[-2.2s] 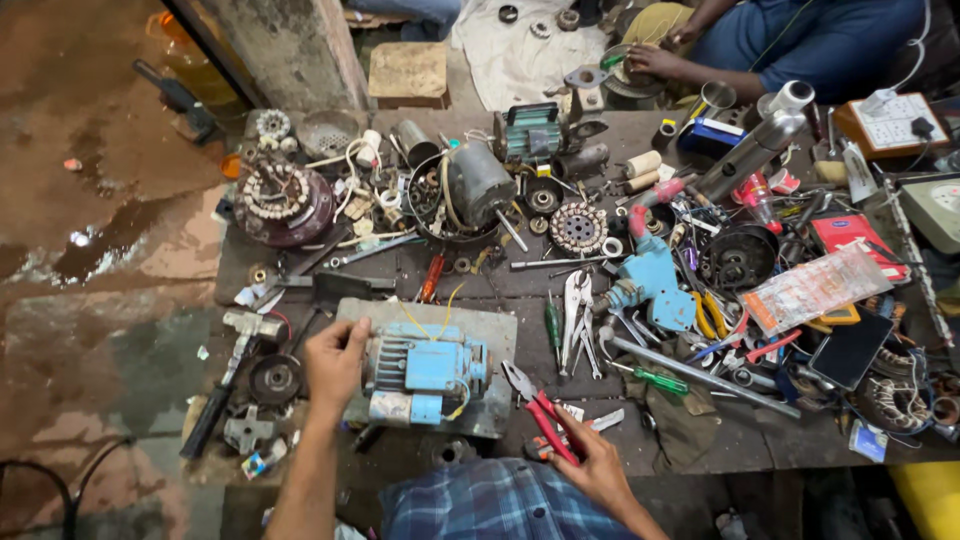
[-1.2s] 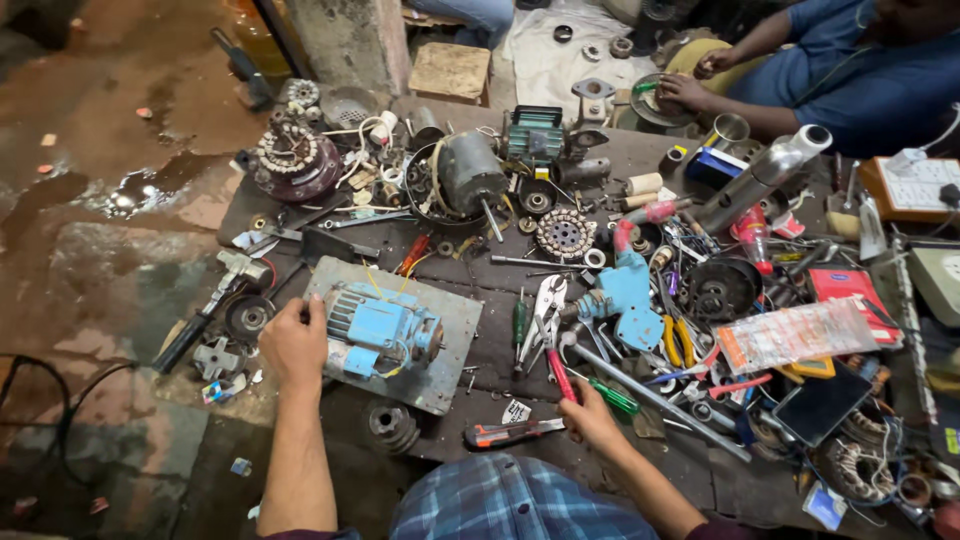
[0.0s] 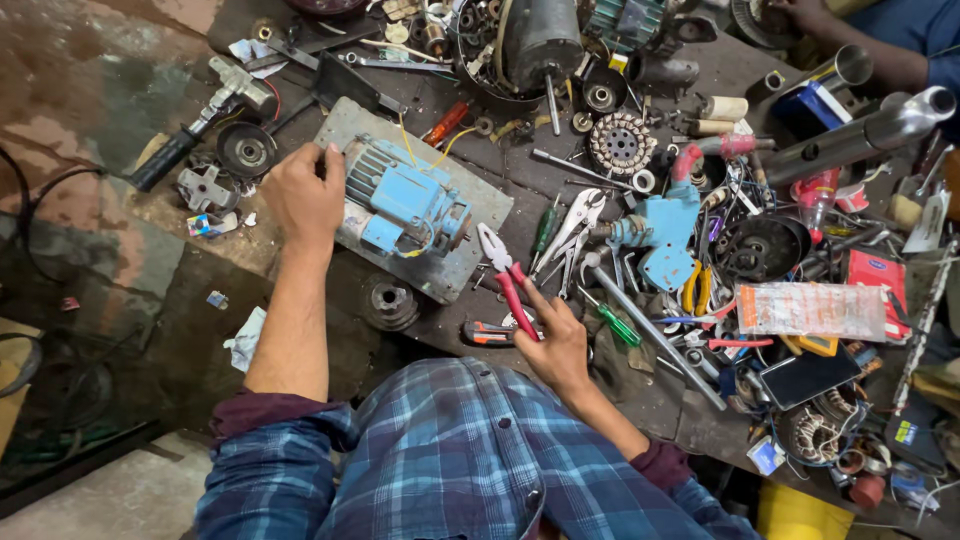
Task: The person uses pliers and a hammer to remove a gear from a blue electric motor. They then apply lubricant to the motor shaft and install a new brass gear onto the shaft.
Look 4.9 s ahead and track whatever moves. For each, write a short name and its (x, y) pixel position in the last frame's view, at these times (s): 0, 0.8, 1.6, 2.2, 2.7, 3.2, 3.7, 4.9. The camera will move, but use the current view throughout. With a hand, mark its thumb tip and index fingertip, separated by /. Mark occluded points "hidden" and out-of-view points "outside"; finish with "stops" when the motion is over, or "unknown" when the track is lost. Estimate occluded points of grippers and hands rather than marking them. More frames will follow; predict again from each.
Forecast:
red-handled pliers: (509, 279) (512, 280) (519, 277) (534, 288) (498, 301) (489, 296) (504, 287) (533, 320)
left hand: (334, 145)/(322, 164) (335, 143)/(324, 164) (338, 148)/(327, 169) (344, 154)/(332, 173) (391, 167)/(369, 170) (398, 172)/(374, 168) (396, 175)/(375, 169) (436, 251)/(450, 242)
right hand: (521, 329)/(527, 277) (516, 331)/(527, 279) (519, 330)/(535, 275) (522, 337)/(550, 285) (485, 357)/(511, 305) (471, 354)/(503, 297) (483, 347)/(521, 294) (527, 372)/(552, 328)

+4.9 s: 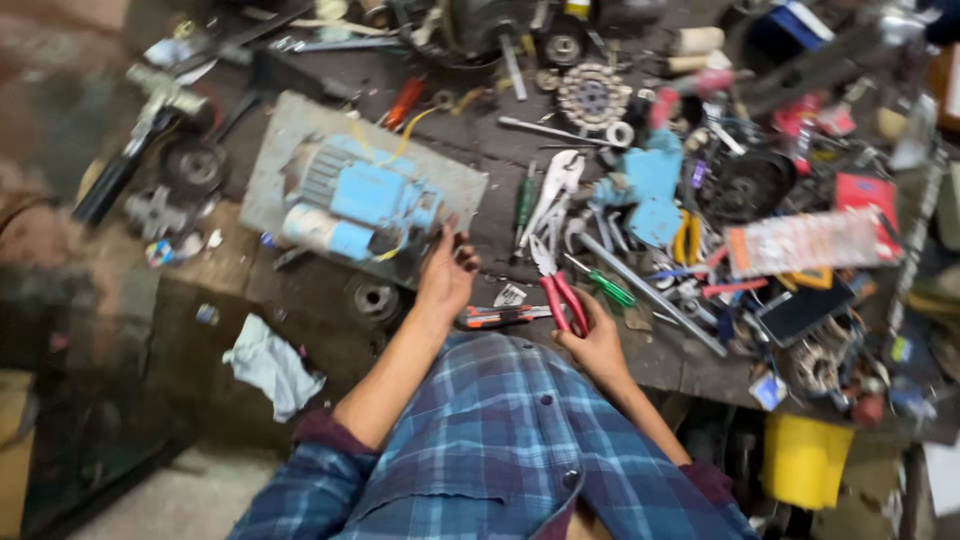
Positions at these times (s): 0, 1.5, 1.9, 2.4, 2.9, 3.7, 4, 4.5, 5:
red-handled pliers: (554, 283) (525, 281) (515, 288) (513, 281) (503, 284) (523, 282) (504, 283) (500, 285) (512, 277)
right hand: (556, 335)/(573, 288) (537, 317)/(519, 305) (510, 334)/(526, 291) (511, 333)/(532, 282) (501, 333)/(522, 281) (506, 336)/(538, 285) (496, 337)/(518, 279) (496, 340)/(515, 279) (506, 343)/(527, 279)

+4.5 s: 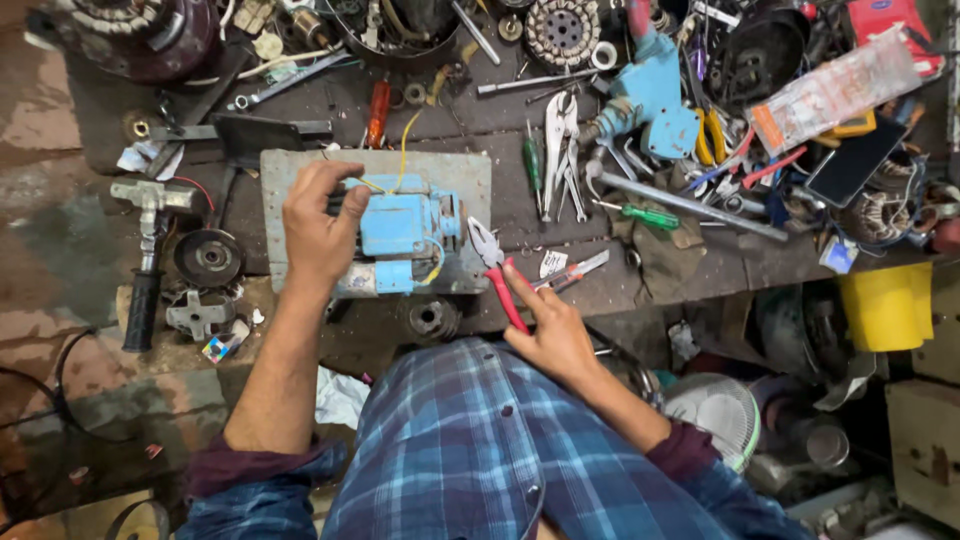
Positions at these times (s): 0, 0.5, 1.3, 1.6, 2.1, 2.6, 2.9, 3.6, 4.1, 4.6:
red-handled pliers: (497, 272) (499, 263) (532, 251) (537, 240) (594, 224) stops
left hand: (369, 181)/(354, 165) (364, 184)/(349, 169) (449, 279)/(432, 254) (496, 305)/(490, 284) (456, 351)/(438, 334) (444, 349)/(423, 336) (443, 347)/(424, 333) (419, 352)/(406, 348) (414, 354)/(404, 350) (412, 356)/(401, 352)
right hand: (512, 324)/(509, 261) (522, 326)/(519, 258) (549, 298)/(558, 238) (551, 266)/(549, 225) (466, 214)/(469, 244) (467, 213)/(470, 235) (484, 219)/(483, 234) (475, 231)/(476, 221) (483, 229)/(485, 218) (491, 208)/(490, 202)

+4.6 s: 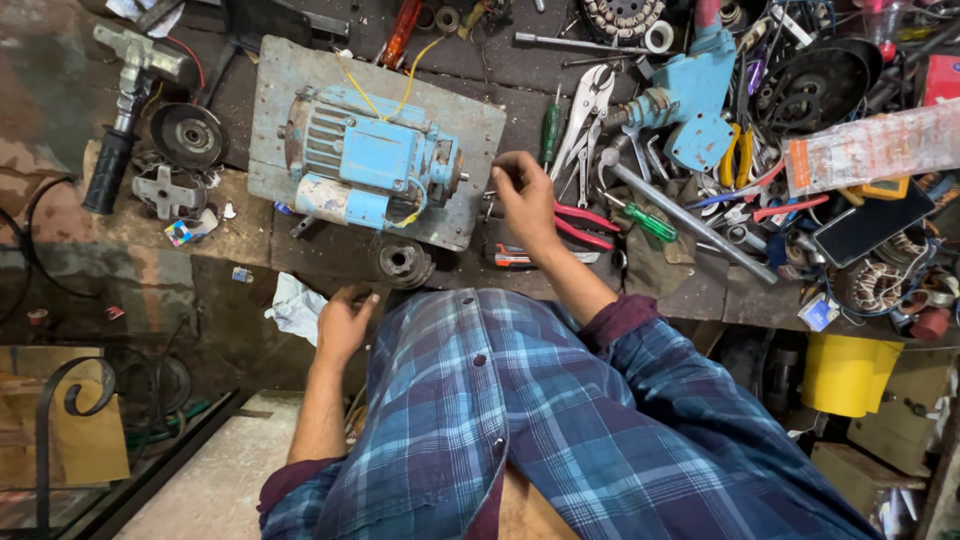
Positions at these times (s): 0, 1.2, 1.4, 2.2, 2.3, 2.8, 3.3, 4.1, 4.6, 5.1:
steel-handled claw hammer: (690, 219) (690, 219) (690, 219) (690, 219) (690, 219) (690, 219) (690, 219) (653, 179) (512, 200) (533, 191)
left hand: (375, 298)/(365, 291) (367, 311)/(358, 307) (366, 314)/(359, 312) (354, 325)/(351, 330) (358, 323)/(354, 326) (384, 295)/(372, 291) (405, 301)/(391, 300) (451, 175)/(464, 155) (452, 179)/(461, 170) (462, 179)/(472, 168)
right hand: (490, 168)/(491, 162) (476, 193)/(479, 198) (483, 208)/(484, 211) (540, 195)/(548, 178) (551, 220)/(563, 204) (572, 245)/(581, 224) (654, 215)/(674, 200) (659, 195)/(678, 184) (545, 231)/(538, 185) (557, 223)/(558, 171)

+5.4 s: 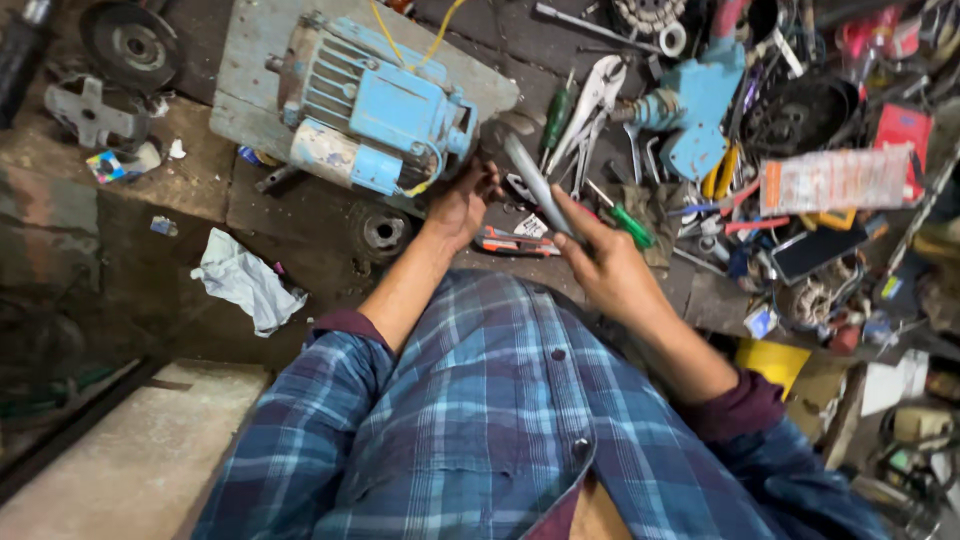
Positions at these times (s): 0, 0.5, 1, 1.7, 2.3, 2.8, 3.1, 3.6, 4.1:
steel-handled claw hammer: (547, 202) (561, 201) (567, 198) (595, 161) (572, 193) (589, 187) (625, 219) (698, 244) (664, 255)
left hand: (477, 167)/(485, 159) (474, 167)/(500, 176) (475, 165)/(487, 188) (473, 164)/(480, 191) (472, 162)/(478, 192) (471, 162)/(483, 194) (481, 165)/(492, 194) (500, 195)/(503, 209) (475, 213)/(477, 218)
right hand: (557, 243)/(558, 190) (550, 258)/(555, 204) (538, 261)/(540, 209) (560, 237)/(568, 190) (530, 252)/(525, 204) (546, 243)/(545, 196) (580, 259)/(597, 221) (642, 256)/(651, 228) (683, 229)/(691, 218)

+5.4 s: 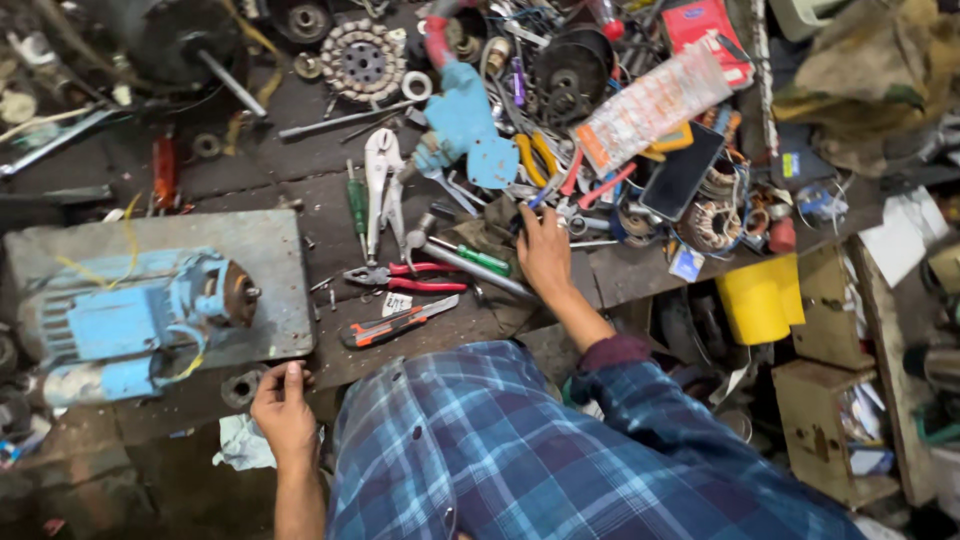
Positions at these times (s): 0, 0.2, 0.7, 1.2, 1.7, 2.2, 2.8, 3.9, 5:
flat metal file: hidden hidden outside outside outside outside hidden (252, 317) (302, 303)
left hand: (293, 368)/(299, 367) (282, 378)/(287, 378) (173, 465)/(184, 461) outside outside outside outside (185, 316)/(170, 275) (189, 301)/(181, 266)
right hand: (522, 235)/(521, 206) (491, 251)/(489, 222) (427, 270)/(418, 244) (411, 314)/(405, 287) (487, 365)/(498, 340) (483, 363)/(490, 341) (398, 348)/(398, 324) (319, 379)/(325, 330) (332, 383)/(341, 336)

